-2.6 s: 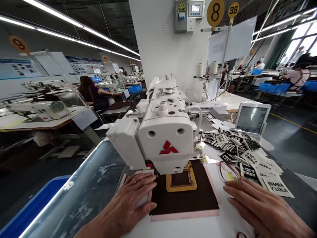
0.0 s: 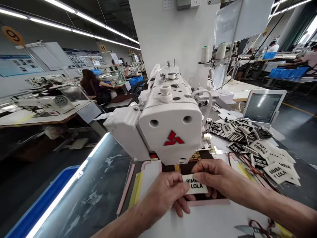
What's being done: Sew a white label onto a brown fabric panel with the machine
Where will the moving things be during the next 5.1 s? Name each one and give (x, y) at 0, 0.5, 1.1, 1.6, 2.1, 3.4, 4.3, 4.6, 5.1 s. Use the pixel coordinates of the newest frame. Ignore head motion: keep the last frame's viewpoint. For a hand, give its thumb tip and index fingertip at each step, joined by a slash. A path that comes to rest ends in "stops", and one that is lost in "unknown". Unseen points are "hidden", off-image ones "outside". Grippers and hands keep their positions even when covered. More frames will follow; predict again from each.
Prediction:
white BIMBA Y LOLA label: (195, 184) (189, 173) (189, 170) (190, 168) (186, 169) (185, 169) (186, 170) (190, 169) (189, 167)
left hand: (195, 183)/(186, 192) (181, 176)/(178, 183) (176, 189)/(182, 175) (183, 188)/(186, 174) (179, 190)/(184, 174) (182, 194)/(186, 176) (183, 193)/(186, 177) (183, 193)/(186, 176) (181, 190)/(188, 178)
right hand: (196, 175)/(197, 180) (194, 169)/(200, 176) (195, 164)/(199, 171) (197, 162)/(198, 164) (193, 178)/(189, 178) (187, 166)/(188, 164) (185, 169)/(182, 167) (189, 167)/(196, 168) (195, 195)/(201, 201)

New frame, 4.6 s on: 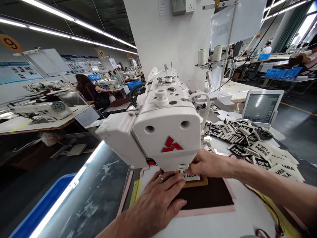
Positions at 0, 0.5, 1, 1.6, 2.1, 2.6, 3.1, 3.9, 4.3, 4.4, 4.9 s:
white BIMBA Y LOLA label: (191, 175) (189, 173) (186, 176) (186, 174) (189, 172) (187, 174) (184, 176) stops
left hand: (184, 201)/(186, 183) (182, 198)/(189, 184) (171, 194)/(178, 189) (181, 202)/(184, 179) (180, 202)/(185, 180) (185, 203)/(186, 180) (174, 203)/(179, 180) (173, 200)/(176, 183) (175, 200)/(177, 183) (174, 201)/(176, 184) (175, 203)/(177, 185)
right hand: (189, 172)/(196, 173) (197, 203)/(203, 209) (194, 180)/(191, 181) (197, 178)/(191, 178) (201, 186)/(194, 178) (191, 182)/(186, 180) (191, 181)/(187, 180) (188, 189)/(183, 181) stops

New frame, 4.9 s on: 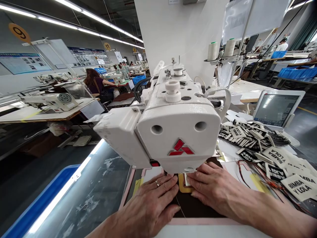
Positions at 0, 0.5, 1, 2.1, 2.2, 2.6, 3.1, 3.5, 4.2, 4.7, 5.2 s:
white BIMBA Y LOLA label: (188, 180) hidden hidden (177, 178) (179, 179) (182, 176) stops
thread snips with red cord: outside outside outside hidden hidden hidden (239, 235) stops
left hand: (178, 207)/(181, 188) (177, 191)/(180, 177) (175, 192)/(178, 176) (164, 198)/(171, 184) (174, 200)/(178, 182) (179, 202)/(184, 181) (179, 206)/(186, 180) (179, 209)/(185, 183) (177, 204)/(184, 180) (177, 206)/(184, 178) (176, 204)/(185, 179)
right hand: (192, 190)/(187, 182) (192, 177)/(189, 176) (193, 179)/(189, 177) unknown

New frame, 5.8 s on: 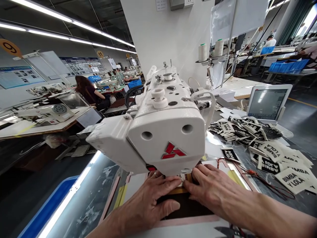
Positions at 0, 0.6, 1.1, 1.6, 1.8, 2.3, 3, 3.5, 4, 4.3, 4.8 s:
white BIMBA Y LOLA label: (181, 177) (181, 178) (181, 177) (181, 178) (182, 177) hidden hidden (187, 177) stops
left hand: (175, 207)/(183, 183) (176, 201)/(182, 182) (175, 202)/(183, 180) (175, 202)/(184, 181) (175, 200)/(184, 182) (173, 187)/(181, 175) (174, 190)/(181, 175) (173, 216)/(182, 192) (168, 222)/(174, 207) (171, 232)/(172, 199) (166, 230)/(172, 209)
right hand: (197, 191)/(187, 188) (196, 193)/(186, 187) (195, 193)/(186, 187) (198, 193)/(186, 187) (197, 192)/(186, 187) (201, 189)/(201, 189) (227, 186)/(227, 186) (233, 182)/(229, 178) (228, 193)/(223, 190) (228, 203)/(223, 195) unknown

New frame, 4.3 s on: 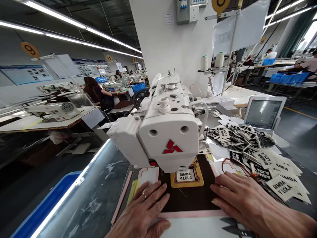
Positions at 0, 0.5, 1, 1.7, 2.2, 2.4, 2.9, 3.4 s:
white BIMBA Y LOLA label: (185, 176) (185, 176) (185, 176) (185, 176) (179, 190) (178, 188) stops
brown fabric panel: (186, 192) (186, 192) (186, 192) (181, 187) (178, 199) (177, 199) (179, 198) (179, 197)
left hand: (167, 224)/(170, 195) (163, 222)/(169, 204) (160, 209)/(164, 194) (154, 201)/(164, 197) (147, 220)/(153, 218) (160, 237)/(165, 215) (178, 232)/(185, 207) (179, 217)/(185, 207)

